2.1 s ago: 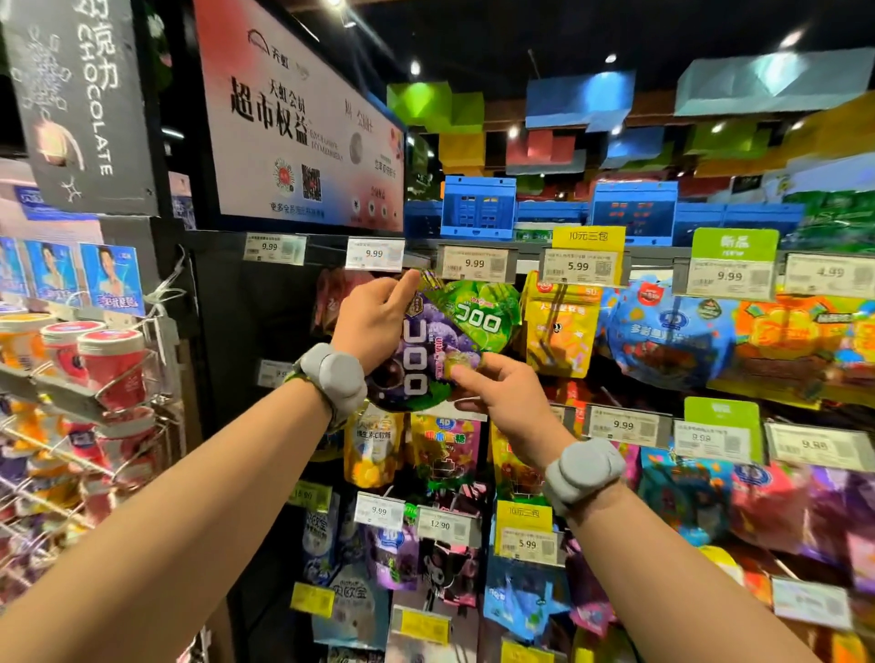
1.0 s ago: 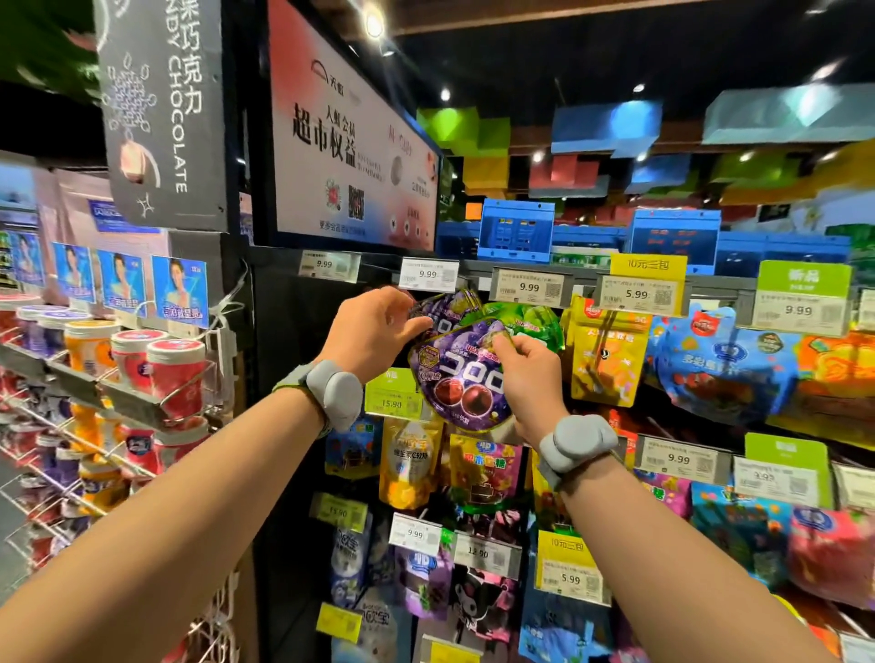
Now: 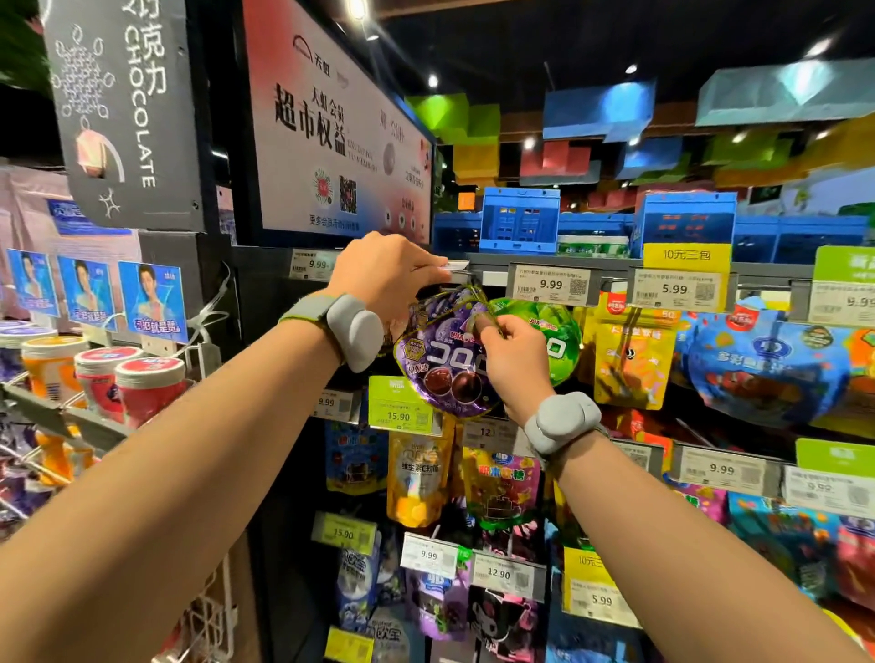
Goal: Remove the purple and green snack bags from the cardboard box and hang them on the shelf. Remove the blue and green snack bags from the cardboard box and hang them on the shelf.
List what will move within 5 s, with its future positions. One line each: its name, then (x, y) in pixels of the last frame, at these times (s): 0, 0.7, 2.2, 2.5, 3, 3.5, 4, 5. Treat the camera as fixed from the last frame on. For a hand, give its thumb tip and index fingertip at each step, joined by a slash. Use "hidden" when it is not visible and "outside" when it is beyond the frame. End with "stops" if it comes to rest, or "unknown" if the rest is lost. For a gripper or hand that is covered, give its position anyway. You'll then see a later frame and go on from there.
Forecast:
purple grape gummy bag: (451, 355) (422, 339) (442, 328) (449, 328) (459, 330) (459, 330) (459, 330) hidden
left hand: (449, 264)/(445, 256) (454, 257)/(444, 257) (454, 262)/(444, 263) (453, 264)/(446, 263) (462, 318)/(457, 282) (516, 389)/(501, 375) (582, 567)/(587, 577) outside
right hand: (480, 315)/(480, 339) (443, 288)/(444, 311) (465, 298)/(472, 329) (467, 311)/(483, 307) (505, 331)/(515, 342) (553, 400)/(552, 412) (632, 606)/(625, 625) outside

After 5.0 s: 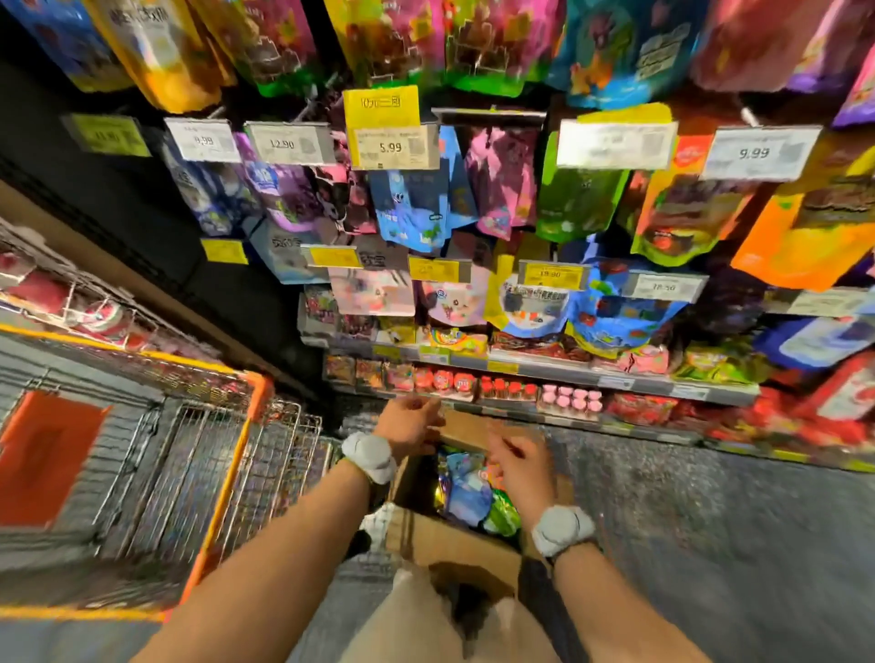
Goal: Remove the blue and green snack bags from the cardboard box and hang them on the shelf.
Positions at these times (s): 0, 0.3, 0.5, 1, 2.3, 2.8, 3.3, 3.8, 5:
green grape gummy bag: (502, 511) (502, 511) (502, 511) (502, 511) (500, 503) (496, 509) (492, 504) (482, 486) (472, 472)
left hand: (439, 399)/(441, 415) (446, 448)/(447, 458) (446, 471)/(446, 483) (440, 499)/(440, 507) (462, 483)/(449, 483) (463, 485)/(454, 495) (453, 477)/(450, 484) (461, 489)/(460, 494) (463, 479)/(472, 487)
right hand: (490, 435)/(487, 457) (497, 478)/(496, 490) (494, 502)/(496, 513) (507, 511)/(510, 530) (491, 515)/(512, 507) (490, 511)/(495, 516) (491, 508)/(493, 510) (482, 499)/(487, 504) (483, 484)/(489, 485)

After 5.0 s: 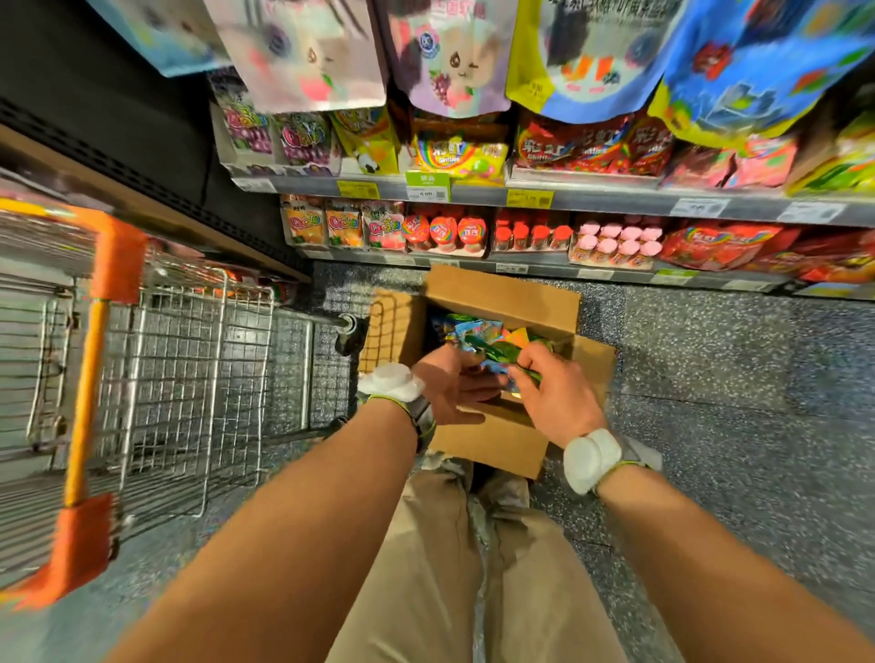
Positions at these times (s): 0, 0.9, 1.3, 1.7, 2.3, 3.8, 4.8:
green grape gummy bag: (495, 351) (537, 253) (626, 141) (621, 51) hidden hidden hidden
blue 4D gummy bag: (489, 372) (504, 351) (509, 254) (376, 156) outside hidden hidden
left hand: (481, 360)/(495, 370) (507, 312)/(470, 282) (474, 211)/(450, 193) (275, 45)/(315, 91) unknown
right hand: (512, 367)/(522, 368) (550, 289)/(578, 298) (650, 177)/(648, 219) outside/(678, 22) unknown

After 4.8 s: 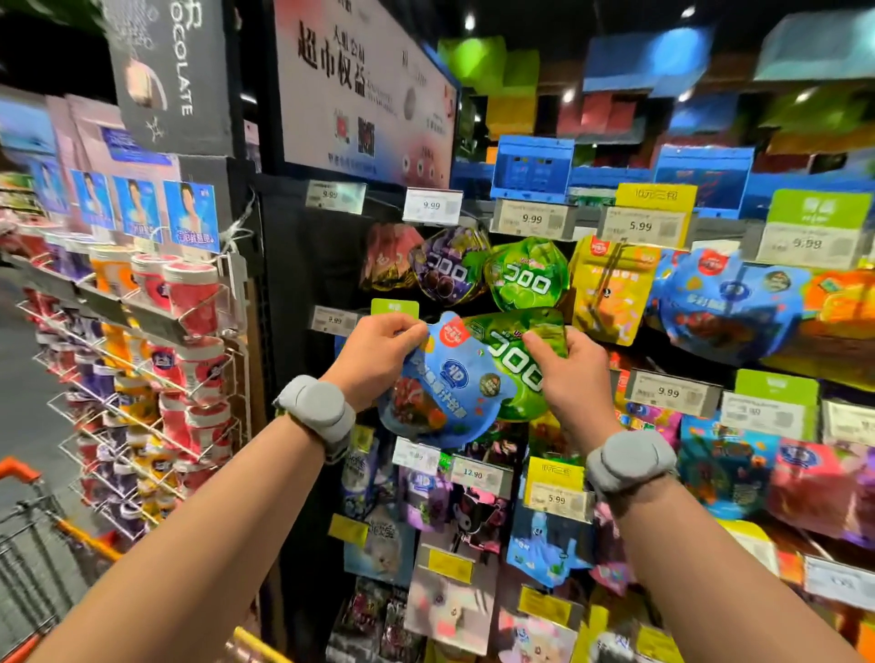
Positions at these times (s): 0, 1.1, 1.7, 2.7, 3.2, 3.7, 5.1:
green grape gummy bag: (517, 362) (529, 307) (528, 302) (530, 295) (527, 284) (524, 283) (534, 272)
blue 4D gummy bag: (444, 385) (463, 314) (472, 299) (457, 290) (462, 289) (462, 294) (508, 335)
left hand: (423, 329)/(425, 348) (504, 232)/(498, 177) (505, 220)/(508, 179) (518, 211)/(507, 199) (520, 205)/(510, 209) (518, 211)/(507, 212) (514, 244)/(497, 276)
right hand: (525, 329)/(527, 349) (544, 271)/(557, 313) (543, 271)/(563, 305) (542, 261)/(531, 274) (540, 251)/(529, 260) (541, 248)/(541, 261) (585, 291)/(568, 318)

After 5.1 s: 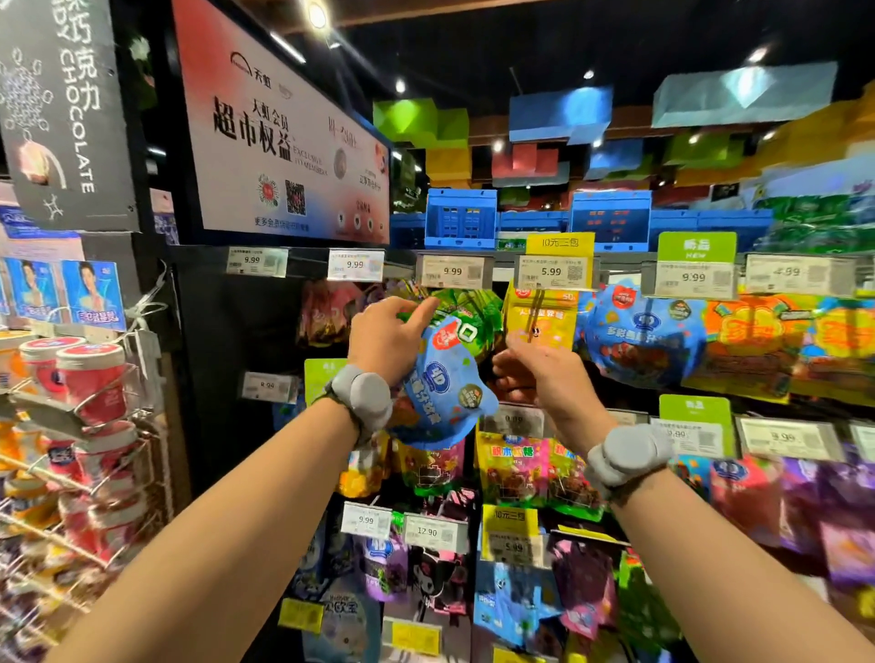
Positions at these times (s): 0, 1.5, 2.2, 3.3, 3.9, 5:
blue 4D gummy bag: (440, 387) (544, 397) (665, 398) (708, 391) (690, 372) (658, 340)
left hand: (435, 298)/(424, 328) (507, 393)/(502, 405) (605, 388)/(603, 385) (686, 304)/(681, 264) (695, 269)/(666, 272) (689, 270)/(671, 267)
right hand: (506, 337)/(494, 364) (573, 374)/(569, 371) (690, 374)/(712, 382) (736, 368)/(743, 370) (722, 336)/(724, 352) (685, 316)/(692, 317)

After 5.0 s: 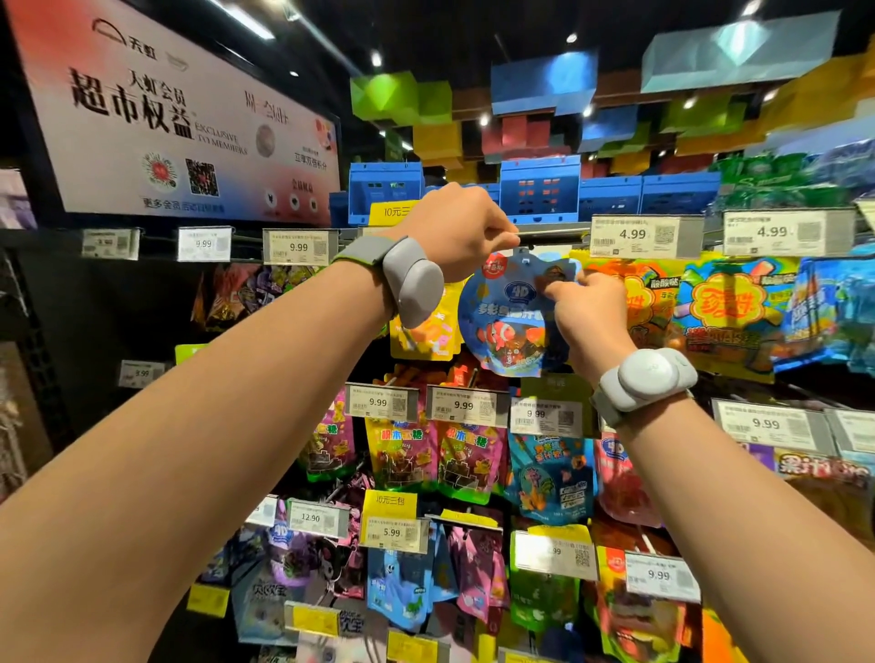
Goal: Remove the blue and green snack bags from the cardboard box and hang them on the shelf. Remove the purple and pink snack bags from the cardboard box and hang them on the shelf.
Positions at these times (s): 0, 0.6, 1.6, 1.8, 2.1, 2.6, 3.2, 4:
left hand: (519, 235)/(514, 233) (523, 233)/(514, 232) (519, 290)/(518, 257) (505, 306)/(501, 282) (465, 392)/(479, 390) (406, 643)/(417, 653) outside outside
right hand: (543, 286)/(548, 288) (547, 294)/(546, 299) (551, 304)/(576, 293) (554, 322)/(572, 307) (514, 411)/(522, 403) outside outside outside

